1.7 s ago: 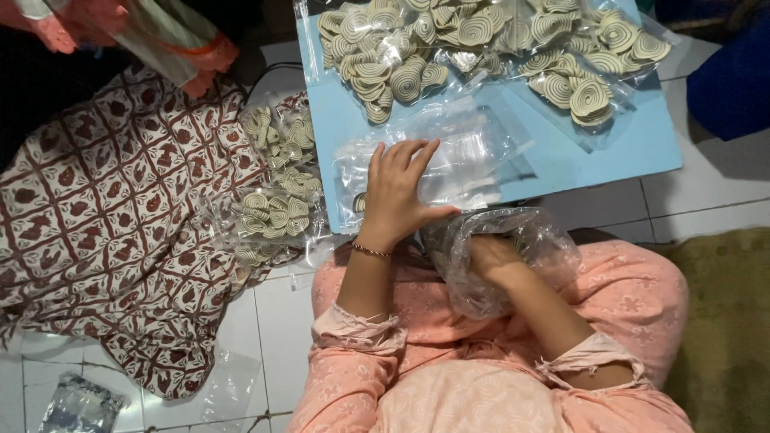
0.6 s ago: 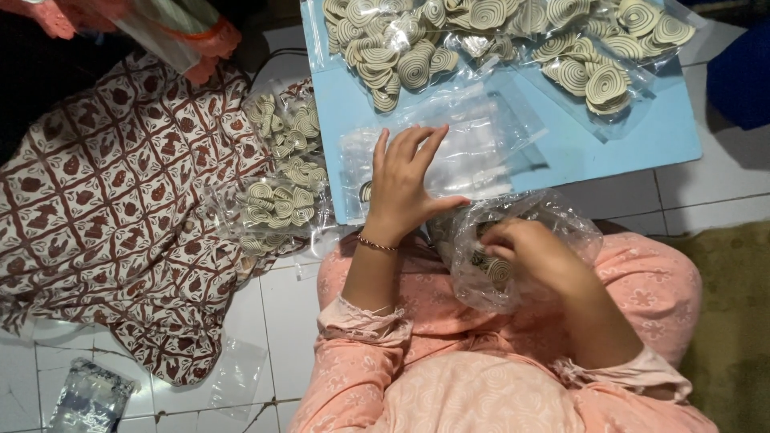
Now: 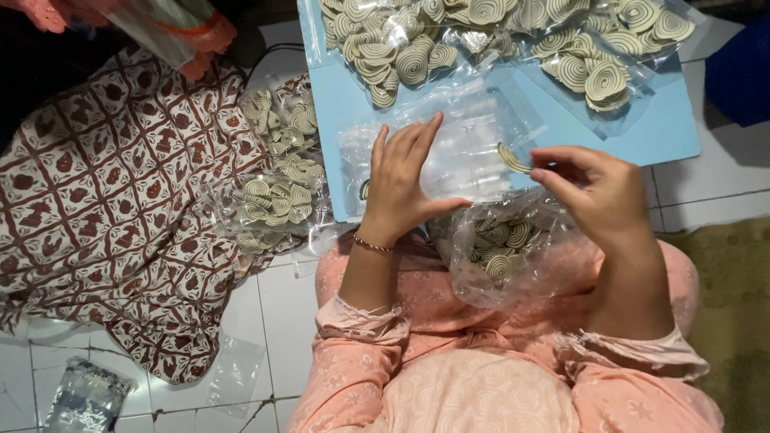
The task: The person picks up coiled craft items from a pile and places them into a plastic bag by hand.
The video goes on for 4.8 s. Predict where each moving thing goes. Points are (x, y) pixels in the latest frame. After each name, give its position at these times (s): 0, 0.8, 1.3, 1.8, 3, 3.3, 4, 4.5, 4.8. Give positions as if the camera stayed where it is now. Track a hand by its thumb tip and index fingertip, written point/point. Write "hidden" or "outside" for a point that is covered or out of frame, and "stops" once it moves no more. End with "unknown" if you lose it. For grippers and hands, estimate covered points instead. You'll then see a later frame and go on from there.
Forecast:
small clear plastic bag: (426, 165) (424, 170) (427, 170) (423, 165) (427, 167) (427, 169) (429, 175) (424, 170) (429, 185)
curved beige spiral piece: (514, 160) (451, 160) (455, 160) (425, 187) (425, 187) (425, 187) (425, 187) hidden hidden
oval beige spiral piece: hidden hidden hidden hidden hidden (557, 186) (483, 176) (437, 189) (453, 195)
left hand: (472, 205)/(437, 118) (477, 211)/(437, 114) (481, 214)/(449, 120) (477, 209)/(438, 116) (481, 208)/(432, 113) (481, 217)/(425, 120) (487, 221)/(443, 117) (475, 210)/(428, 114) (489, 227)/(467, 133)
right hand: (532, 174)/(534, 153) (481, 167)/(481, 155) (470, 161)/(486, 155) (522, 203)/(513, 208) (476, 260)/(486, 253) (571, 197)/(576, 190) (497, 173)/(495, 153) (500, 165)/(501, 148) (475, 201)/(478, 179)

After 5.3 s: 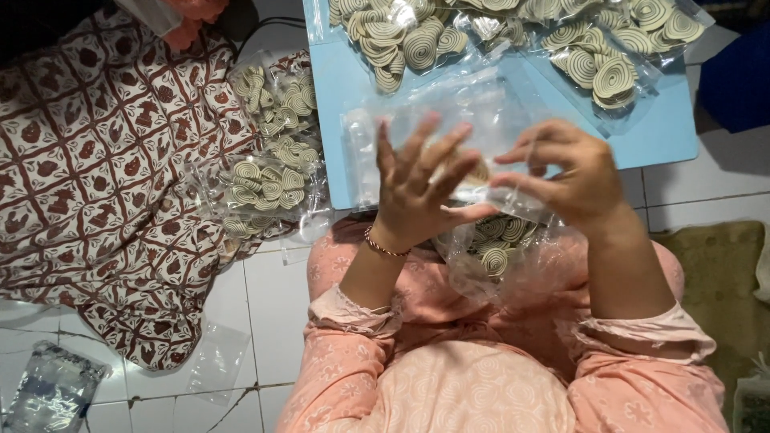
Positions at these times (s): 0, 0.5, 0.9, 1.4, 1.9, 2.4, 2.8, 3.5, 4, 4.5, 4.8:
small clear plastic bag: (451, 159) (463, 138) (470, 137) (471, 134) (486, 144) (483, 143) (480, 141) (480, 147) (482, 148) (491, 140) (462, 124)
oval beige spiral piece: (472, 171) (462, 159) (468, 154) (496, 128) (481, 120) (481, 113) (476, 112) (461, 113) (458, 114) (444, 123) (407, 110)
left hand: (501, 213)/(481, 153) (461, 158)/(456, 119) (467, 154)/(463, 123) (445, 139)/(444, 129) (467, 155)/(459, 147) (467, 152)/(472, 144) (472, 158)/(467, 140) (482, 158)/(474, 132) (488, 160)/(481, 131) (458, 164)/(469, 122) (429, 137)/(436, 121)
right hand: (501, 182)/(515, 173) (501, 181)/(512, 148) (497, 172)/(503, 159) (523, 150)/(537, 145) (518, 143)/(513, 132) (514, 159)/(513, 137) (516, 153)/(520, 124) (523, 167)/(482, 133) (525, 172)/(491, 135) (549, 190)/(530, 160) (570, 170)/(566, 155)

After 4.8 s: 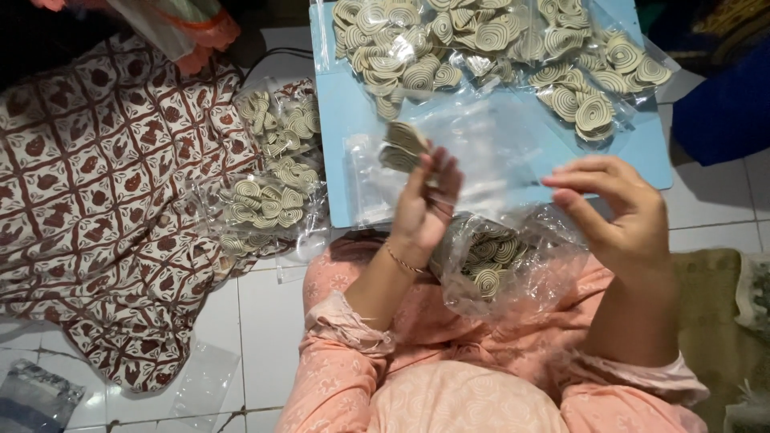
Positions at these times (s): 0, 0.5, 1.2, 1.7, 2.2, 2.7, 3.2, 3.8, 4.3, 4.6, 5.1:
small clear plastic bag: (457, 150) (426, 132) (424, 139) (428, 142) (439, 154) (434, 150) (438, 151) (442, 161) (444, 162) (449, 160) (459, 162)
oval beige spiral piece: (407, 136) (383, 127) (388, 131) (392, 133) (393, 134) (393, 134) (399, 135) (409, 133) (416, 132) (422, 134) (428, 132)
curled beige spiral piece: hidden hidden hidden hidden (526, 177) (489, 164) (489, 147) (457, 150) (453, 136) (454, 127) (453, 129)
left hand: (427, 161)/(433, 147) (415, 151)/(409, 132) (416, 151)/(418, 144) (416, 152)/(424, 145) (413, 154)/(421, 148) (414, 152)/(423, 148) (423, 154)/(428, 152) (439, 162)/(440, 162) (449, 160)/(445, 159) (455, 163)/(454, 164) (466, 171)/(464, 170)
right hand: (555, 193)/(552, 180) (469, 279)/(475, 261) (470, 279)/(477, 276) (479, 268)/(471, 251) (528, 178)/(540, 163) (503, 163)/(498, 148) (505, 163)/(502, 136) (471, 171)/(479, 163) (470, 176)/(464, 161) (479, 170)/(473, 145) (478, 188)/(477, 148)

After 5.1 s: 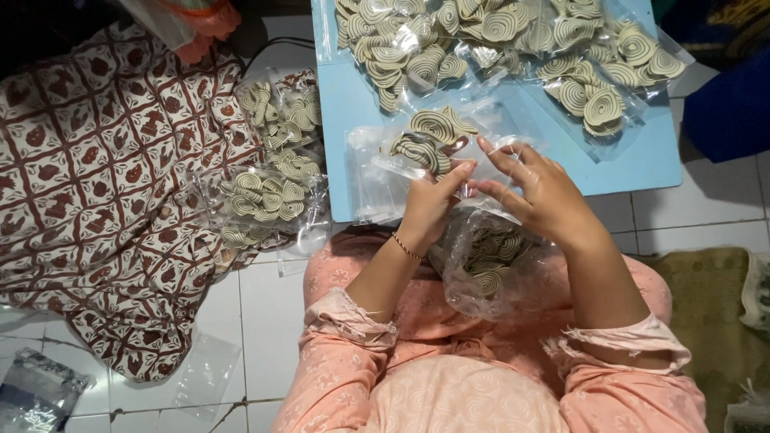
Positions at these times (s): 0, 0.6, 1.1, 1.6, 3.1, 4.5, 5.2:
small clear plastic bag: (463, 156) (506, 156) (480, 152) (454, 134) stops
oval beige spiral piece: (432, 125) (428, 123) (424, 121) (403, 114) stops
curled beige spiral piece: (458, 123) (455, 120) (453, 117) (430, 106) stops
flat oval beige spiral piece: hidden hidden hidden hidden hidden (575, 157) (559, 142)
left hand: (470, 166)/(468, 165) (449, 154)/(479, 150) (442, 154)/(450, 154) (425, 145)/(428, 142) stops
right hand: (483, 184)/(482, 142) (516, 177)/(531, 122) (564, 199)/(563, 176) (496, 262)/(491, 251) (481, 272)/(487, 275) (590, 154)/(599, 139) (578, 139)/(586, 128)

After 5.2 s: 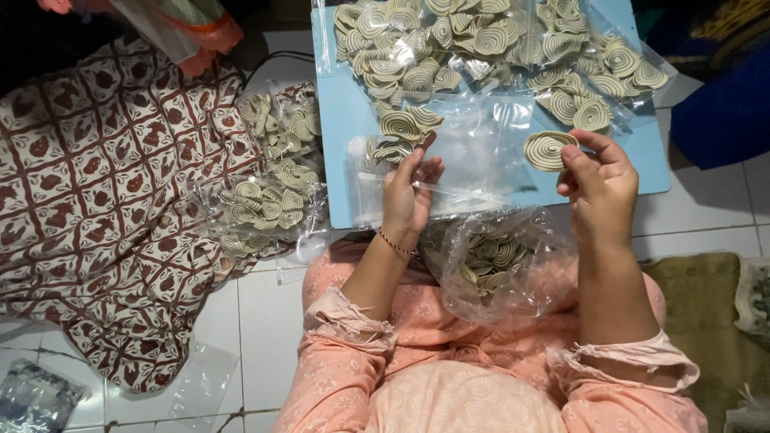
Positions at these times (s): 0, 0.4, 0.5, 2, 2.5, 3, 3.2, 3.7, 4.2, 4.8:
small clear plastic bag: (450, 144) (448, 145) (448, 144) (439, 156) (433, 152) stops
curled beige spiral piece: (426, 117) (425, 118) (425, 117) (425, 118) (414, 124) stops
flat oval beige spiral piece: (550, 150) (516, 160) (510, 159) (427, 156) (419, 161) stops
left hand: (421, 153)/(422, 153) (419, 154)/(423, 155) (419, 154)/(423, 154) (436, 155)/(436, 160) (433, 159)/(431, 160) (433, 153)/(427, 154) stops
right hand: (567, 147)/(575, 136) (538, 163)/(533, 138) (536, 162)/(535, 136) (464, 185)/(443, 178) (502, 268)/(494, 265) (467, 283)/(473, 266) (463, 283)/(470, 269) (464, 279)/(473, 271) (463, 277)/(471, 270) (489, 266)/(485, 254)

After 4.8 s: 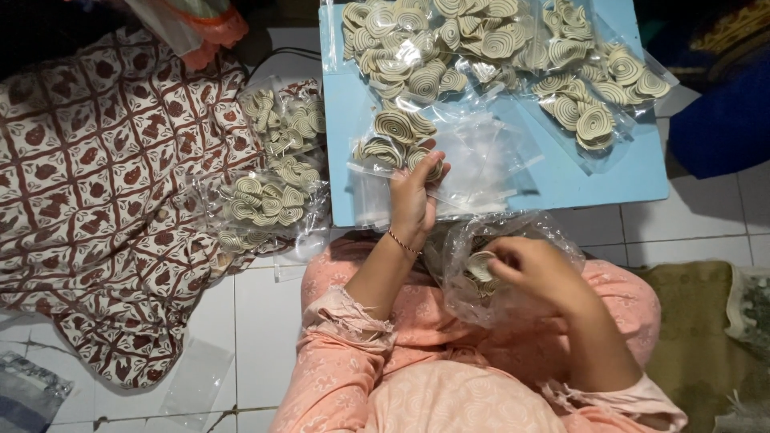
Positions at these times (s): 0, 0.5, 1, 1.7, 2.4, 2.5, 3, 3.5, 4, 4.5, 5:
cupped beige spiral piece: (482, 266) (519, 172) (515, 171) (475, 157) (437, 133) (438, 134) (439, 131) (438, 130) (437, 127) (436, 126) (441, 133)
right hand: (491, 269)/(488, 256) (524, 179)/(529, 167) (525, 173)/(526, 163) (485, 158)/(495, 157) (464, 173)/(443, 150) (467, 174)/(443, 150) (470, 173)/(454, 149) (480, 269)/(474, 262) (478, 278)/(479, 272) (469, 281)/(472, 260) (475, 293)/(474, 283)

